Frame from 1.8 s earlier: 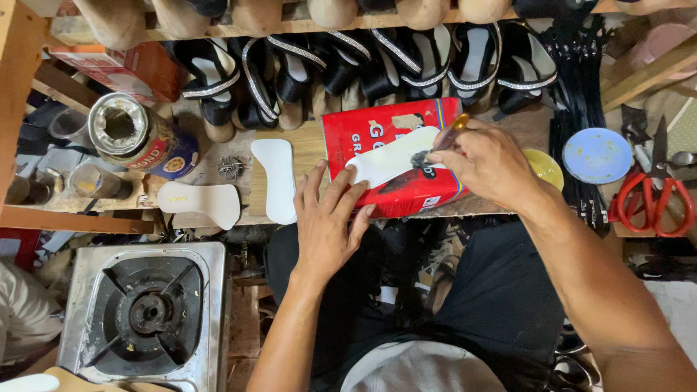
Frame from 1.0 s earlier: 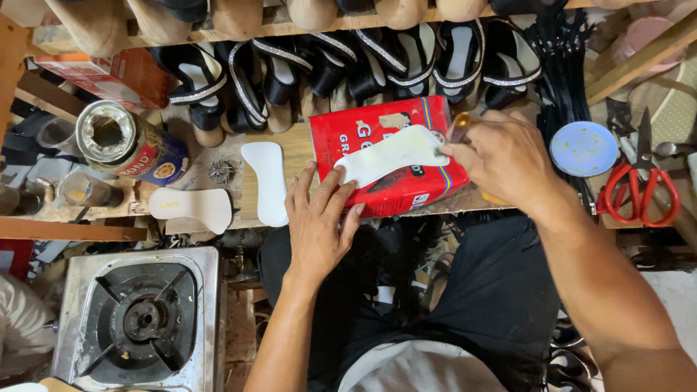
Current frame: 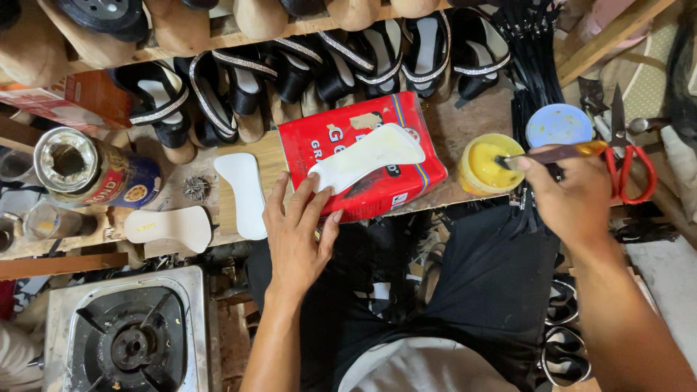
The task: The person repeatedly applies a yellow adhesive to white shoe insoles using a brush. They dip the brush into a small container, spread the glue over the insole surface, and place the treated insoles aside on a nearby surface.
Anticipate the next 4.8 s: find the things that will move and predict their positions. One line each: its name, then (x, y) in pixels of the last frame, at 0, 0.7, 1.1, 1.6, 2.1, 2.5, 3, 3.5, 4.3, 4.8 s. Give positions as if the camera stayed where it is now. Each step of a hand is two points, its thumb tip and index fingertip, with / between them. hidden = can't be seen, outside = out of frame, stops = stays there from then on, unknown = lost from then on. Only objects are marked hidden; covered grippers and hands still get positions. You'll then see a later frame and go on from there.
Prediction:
glue brush with brown and yellow handle: (550, 155) (505, 141) (378, 134) (348, 145) (351, 163) (336, 154) (373, 127) (388, 112) (427, 126) (380, 146)
white shoe insole: (365, 157) (364, 157) (352, 166) (355, 162) (345, 166) (342, 171) (357, 163) (359, 162) (363, 158) (357, 160)
left hand: (338, 214)/(328, 190) (330, 204)/(327, 188) (330, 205)/(326, 187) (325, 211)/(322, 197) (312, 189)/(272, 142) (312, 190)/(254, 147) (314, 189)/(257, 145) (312, 191)/(263, 143) (311, 192)/(288, 151) (312, 191)/(301, 165)
right hand: (517, 160)/(528, 160) (486, 153)/(486, 144) (356, 148)/(359, 145) (331, 167)/(336, 161) (352, 178)/(359, 167) (329, 169)/(329, 165) (373, 143)/(381, 135) (370, 132)/(375, 124) (416, 145)/(423, 138) (370, 163)/(366, 159)

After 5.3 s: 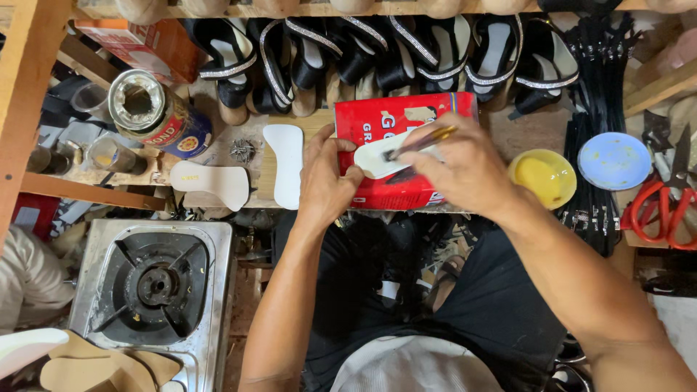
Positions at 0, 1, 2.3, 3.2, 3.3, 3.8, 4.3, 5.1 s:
glue brush with brown and yellow handle: (419, 143) (456, 130) (382, 171) (425, 141) (419, 144) (495, 108) (694, 115) (419, 261)
white shoe insole: (403, 149) (407, 149) (418, 146) (394, 150) (393, 151) (442, 112) (627, 95) (364, 202)
left hand: (355, 170)/(350, 150) (355, 171)/(350, 147) (326, 178)/(321, 150) (386, 167)/(385, 137) (386, 172)/(385, 141) (382, 176)/(375, 164) (374, 156)/(372, 148) (340, 205)/(327, 167)
right hand: (404, 163)/(405, 159) (444, 142)/(455, 136) (383, 178)/(369, 167) (409, 146)/(406, 128) (404, 148)/(401, 133) (472, 110)/(478, 94) (644, 115)/(664, 97) (416, 269)/(402, 258)

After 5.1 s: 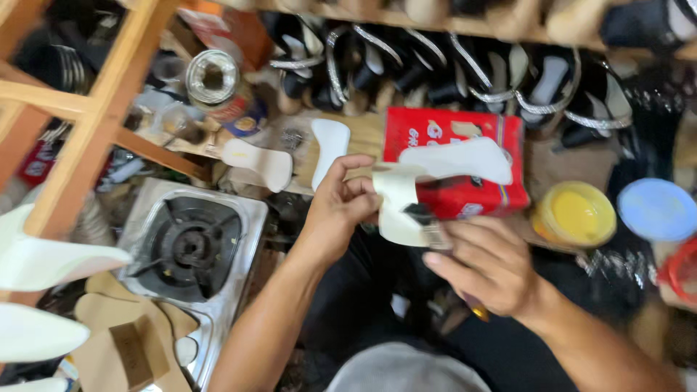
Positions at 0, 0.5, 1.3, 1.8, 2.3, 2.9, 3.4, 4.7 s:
glue brush with brown and yellow handle: (446, 259) (497, 240) (489, 251) (499, 243) (531, 238) (672, 211) (615, 211) (537, 144)
white shoe insole: (399, 201) (52, 159) (90, 173) (91, 191) (81, 197) (124, 210) stops
left hand: (378, 198)/(372, 162) (18, 179)/outside (62, 201)/(25, 180) (77, 214)/(47, 184) (28, 183)/(9, 208) (385, 231)/(361, 220) (409, 181)/(406, 160) (407, 179)/(410, 164)
right hand: (442, 267)/(431, 253) (478, 236)/(482, 229) (469, 247)/(474, 238) (480, 242)/(481, 229) (506, 232)/(511, 217) (631, 204)/(639, 195) (593, 209)/(607, 208) (514, 156)/(517, 155)

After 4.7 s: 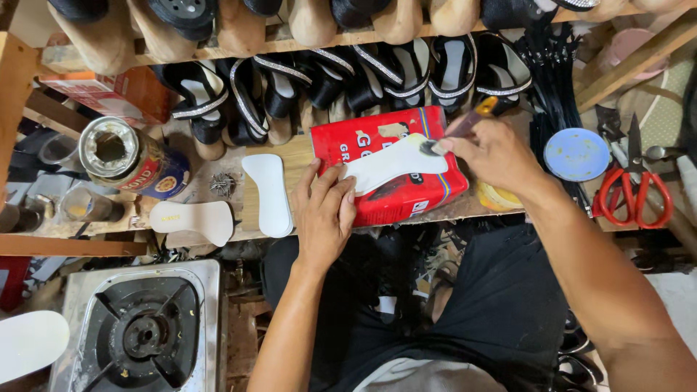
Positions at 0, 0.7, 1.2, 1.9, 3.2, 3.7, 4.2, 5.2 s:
glue brush with brown and yellow handle: (460, 127) (445, 117) (416, 138) (431, 148) (565, 171) (532, 156) (393, 151) (431, 133)
left hand: (351, 196)/(350, 180) (353, 195)/(351, 181) (352, 194)/(349, 182) (351, 196)/(349, 183) (350, 188)/(335, 171) (348, 189)/(326, 158) (347, 190)/(322, 159) (345, 191)/(314, 144)
right hand: (443, 145)/(446, 141) (425, 128)/(433, 125) (410, 156)/(413, 151) (419, 160)/(423, 155) (537, 176)/(542, 172) (511, 167)/(507, 163) (372, 161)/(377, 157) (422, 150)/(439, 150)

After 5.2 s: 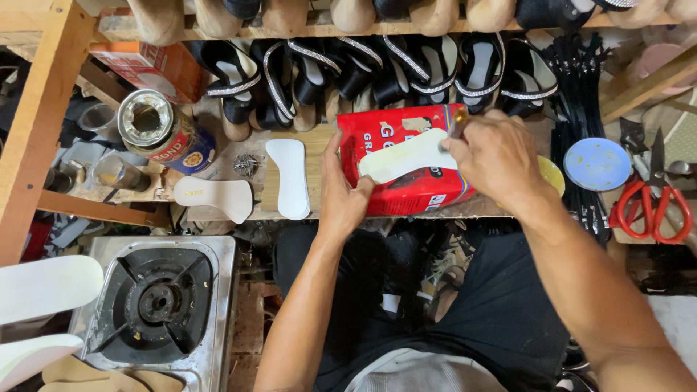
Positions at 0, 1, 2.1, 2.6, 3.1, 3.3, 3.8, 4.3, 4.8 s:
glue brush with brown and yellow handle: (454, 128) (444, 143) (399, 166) (366, 158) (405, 133) (458, 116) (451, 124) (607, 102) (490, 243)
white shoe insole: (407, 156) (401, 158) (410, 155) (423, 149) (390, 161) (407, 147) (418, 140) (520, 117) (443, 201)
left hand: (365, 179)/(339, 130) (366, 178)/(339, 130) (339, 177)/(328, 149) (339, 185)/(328, 154) (342, 182)/(334, 155) (361, 178)/(356, 151) (411, 170)/(415, 152) (404, 173)/(402, 158) (428, 174)/(434, 166)
right hand: (444, 144)/(460, 146) (423, 155)/(429, 149) (389, 182)/(389, 162) (373, 174)/(352, 145) (394, 148)/(387, 120) (436, 136)/(440, 102) (436, 144)/(438, 110) (560, 114)/(591, 91) (466, 258)/(471, 251)

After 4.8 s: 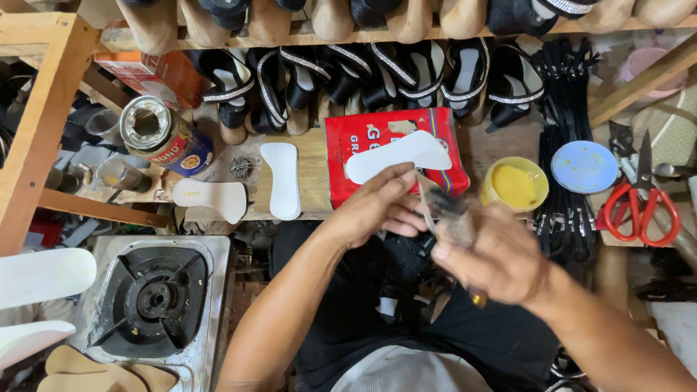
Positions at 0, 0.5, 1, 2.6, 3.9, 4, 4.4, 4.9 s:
glue brush with brown and yellow handle: (460, 240) (445, 271) (478, 250) (503, 218) (568, 179) (547, 160) (466, 121) (399, 143)
white shoe insole: (427, 201) (401, 179) (128, 134) (67, 229) stops
left hand: (410, 175)/(418, 168) (391, 148)/(392, 106) (47, 112)/(32, 108) (186, 95)/(174, 112) (355, 190)/(343, 165) (355, 190)/(345, 168) (358, 192)/(349, 174) (355, 189)/(334, 158)
right hand: (439, 255)/(439, 247) (433, 274)/(426, 275) (452, 247)/(459, 242) (474, 215)/(477, 197) (552, 180)/(544, 183) (538, 164)/(531, 164) (442, 124)/(447, 126) (379, 151)/(381, 151)

